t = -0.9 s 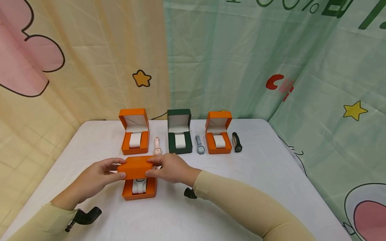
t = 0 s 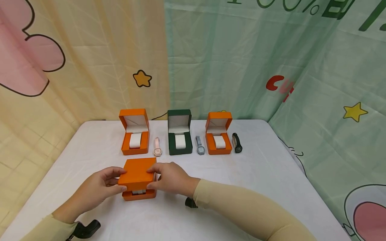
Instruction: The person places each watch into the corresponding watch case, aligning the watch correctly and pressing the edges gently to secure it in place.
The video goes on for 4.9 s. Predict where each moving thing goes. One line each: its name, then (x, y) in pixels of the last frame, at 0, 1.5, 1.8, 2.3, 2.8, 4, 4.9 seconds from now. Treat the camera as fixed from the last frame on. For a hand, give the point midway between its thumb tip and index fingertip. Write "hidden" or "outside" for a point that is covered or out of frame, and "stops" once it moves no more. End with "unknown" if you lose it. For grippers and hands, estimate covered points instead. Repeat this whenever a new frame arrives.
left hand: (124, 181) (124, 181) (122, 160) (127, 145) (132, 141) stops
right hand: (145, 181) (152, 180) (157, 163) (156, 152) stops

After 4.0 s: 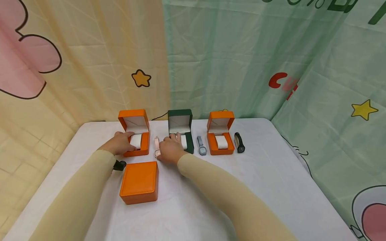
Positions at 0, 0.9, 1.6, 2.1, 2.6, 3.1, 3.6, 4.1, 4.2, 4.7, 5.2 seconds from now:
white watch cushion: (136, 141) (136, 141) (136, 141) (135, 141) (133, 139) (137, 140) (147, 141) (153, 140) (155, 139) (165, 138) (167, 136)
pink wristwatch: (157, 153) (156, 152) (156, 152) (156, 151) (157, 148) (160, 145) (164, 141) (166, 136) (168, 135) (172, 133) (175, 132)
left hand: (132, 142) (133, 143) (132, 143) (132, 143) (131, 140) (134, 142) (144, 142) (149, 142) (152, 141) (162, 140) (165, 136)
right hand: (157, 153) (154, 154) (154, 154) (153, 150) (154, 149) (156, 146) (161, 142) (163, 137) (164, 136) (170, 134) (172, 133)

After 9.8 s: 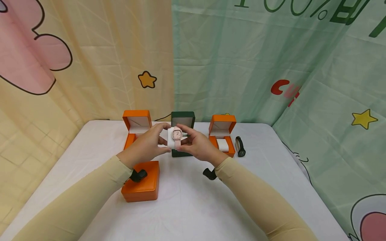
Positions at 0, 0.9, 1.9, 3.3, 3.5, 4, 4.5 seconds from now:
right hand: (175, 137) (173, 138) (171, 139) stops

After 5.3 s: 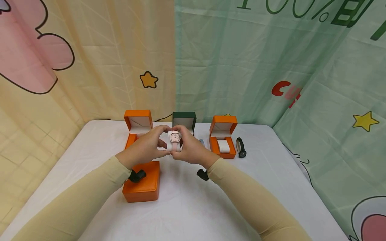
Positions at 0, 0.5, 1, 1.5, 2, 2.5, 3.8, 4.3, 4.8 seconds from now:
white watch cushion: (174, 141) (171, 141) (170, 141) (167, 141) (155, 139) (143, 136) (138, 140) stops
pink wristwatch: (175, 138) (172, 138) (170, 138) (167, 137) (155, 135) (142, 133) (139, 136) stops
left hand: (168, 142) (166, 142) (164, 142) (162, 142) (150, 140) (138, 137) (133, 139) (134, 140) (134, 142)
right hand: (169, 141) (167, 142) (164, 142) (162, 139) (158, 138) (144, 136) (139, 142) stops

